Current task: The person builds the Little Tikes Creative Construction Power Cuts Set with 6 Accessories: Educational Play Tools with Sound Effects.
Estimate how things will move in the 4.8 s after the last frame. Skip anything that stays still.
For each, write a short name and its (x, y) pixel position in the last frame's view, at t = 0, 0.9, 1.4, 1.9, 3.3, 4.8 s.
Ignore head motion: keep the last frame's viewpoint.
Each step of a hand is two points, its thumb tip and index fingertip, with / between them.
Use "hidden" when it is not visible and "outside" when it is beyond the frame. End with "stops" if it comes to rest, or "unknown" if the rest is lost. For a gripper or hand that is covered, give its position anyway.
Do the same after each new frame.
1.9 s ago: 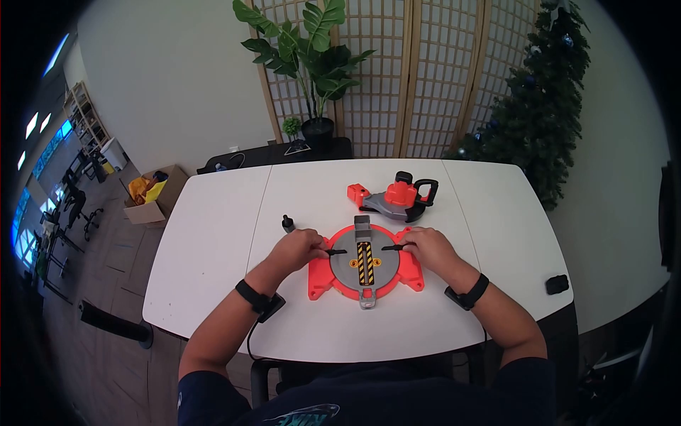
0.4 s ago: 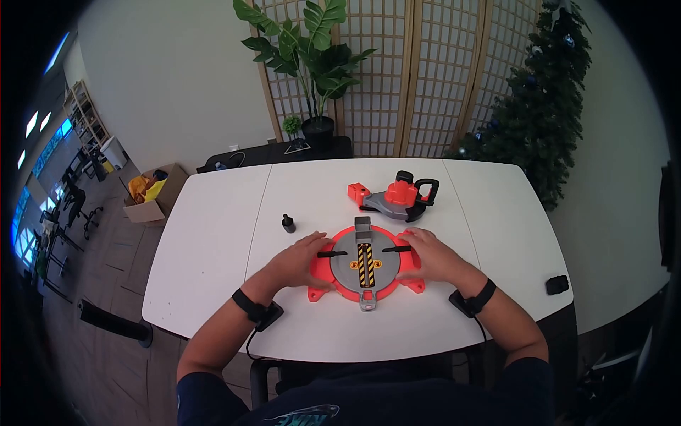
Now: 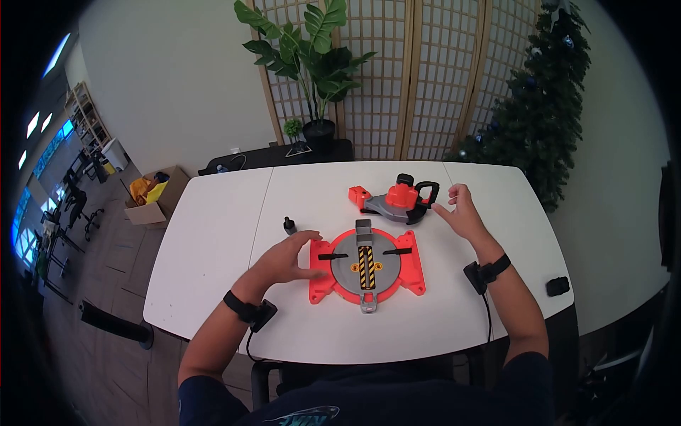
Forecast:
orange and black toy saw head: (396, 201) (399, 204) (398, 207) (381, 233) (367, 226) (377, 199)
left hand: (322, 274)/(318, 234) (321, 264)/(316, 231) (328, 248)/(318, 202) (322, 239)/(322, 203) (319, 206)/(319, 223) (352, 221)/(353, 203)
right hand: (432, 207)/(449, 190) (434, 190)/(431, 190) (448, 189)/(441, 191) (431, 216)/(421, 227) (419, 226)/(415, 240) (400, 177)/(424, 181)

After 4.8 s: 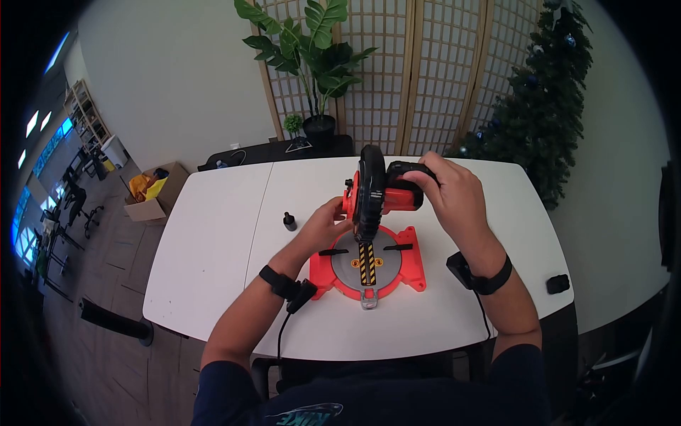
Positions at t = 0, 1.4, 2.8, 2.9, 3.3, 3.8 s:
orange and black toy saw head: (379, 194) (376, 193) (375, 199) (375, 202) (375, 211) (375, 211)
left hand: (354, 216)/(354, 199) (366, 226)/(354, 202) (354, 228)/(352, 197) stops
right hand: (403, 172)/(426, 176) (398, 172)/(419, 174) (394, 185)/(412, 182) (395, 190)/(413, 186) (397, 205)/(415, 199) (397, 205)/(415, 199)

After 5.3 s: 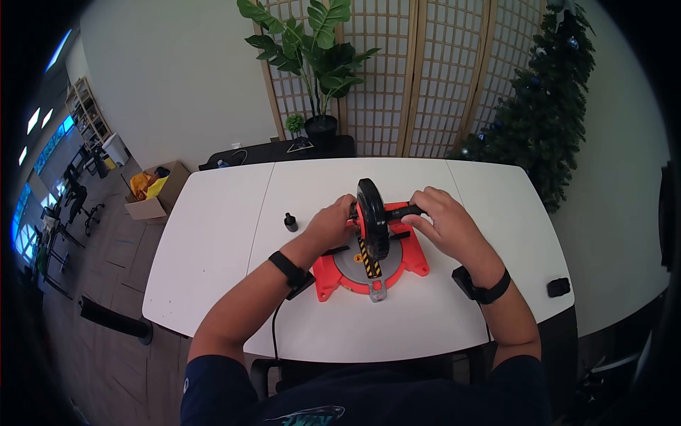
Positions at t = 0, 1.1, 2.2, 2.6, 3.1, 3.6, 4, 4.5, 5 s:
orange and gray toy miter saw base: (369, 257) (369, 254) (371, 252) (369, 246) stops
orange and black toy saw head: (380, 217) (382, 242) (383, 210) stops
small black screw knob: (291, 223) (291, 223) (291, 223) (291, 223) (290, 224) (289, 226) (313, 227) (366, 266) (388, 279)
left hand: (354, 226)/(353, 204) (343, 287)/(335, 233) (339, 280)/(341, 228) (336, 273)/(340, 222) (326, 230)/(315, 196) (285, 225)/(286, 219) (302, 223)/(303, 217) (347, 265)/(354, 255) (340, 254)/(335, 224)
right hand: (403, 217)/(419, 208) (407, 278)/(415, 260) (410, 205)/(422, 197) (408, 199)/(422, 195) (411, 215)/(429, 187) (429, 238)/(443, 217) (405, 265)/(422, 256) (369, 286)/(373, 258) (387, 287)/(389, 271)

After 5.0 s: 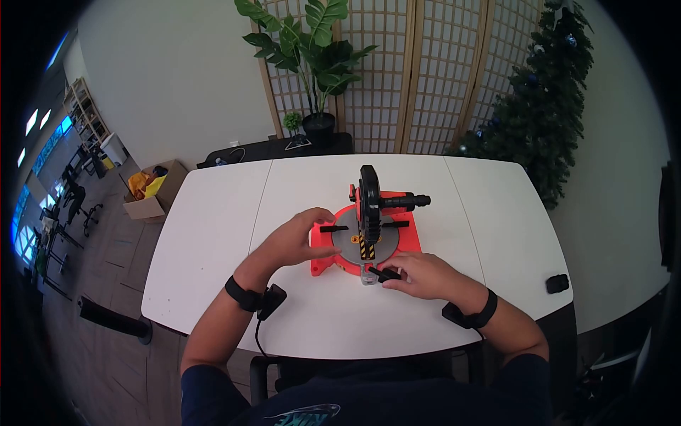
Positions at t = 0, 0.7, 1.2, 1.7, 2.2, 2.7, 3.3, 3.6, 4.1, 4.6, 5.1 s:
orange and black toy saw head: (379, 202) (379, 202) (379, 200) (377, 198) (373, 187) (372, 185) stops
small black screw knob: (386, 276) (379, 299) (379, 296) (382, 293) (381, 286) stops
left hand: (338, 251)/(333, 221) (334, 266)/(332, 215) (336, 267)/(331, 218) (336, 267)/(329, 219) (335, 264)/(330, 218) (337, 263)/(339, 214) (338, 263)/(340, 209) (337, 263)/(340, 209) (337, 263)/(338, 211) stops
right hand: (385, 284)/(387, 268) (376, 294)/(378, 301) (376, 289)/(376, 296) (376, 290)/(377, 286) (378, 281)/(374, 272) stops

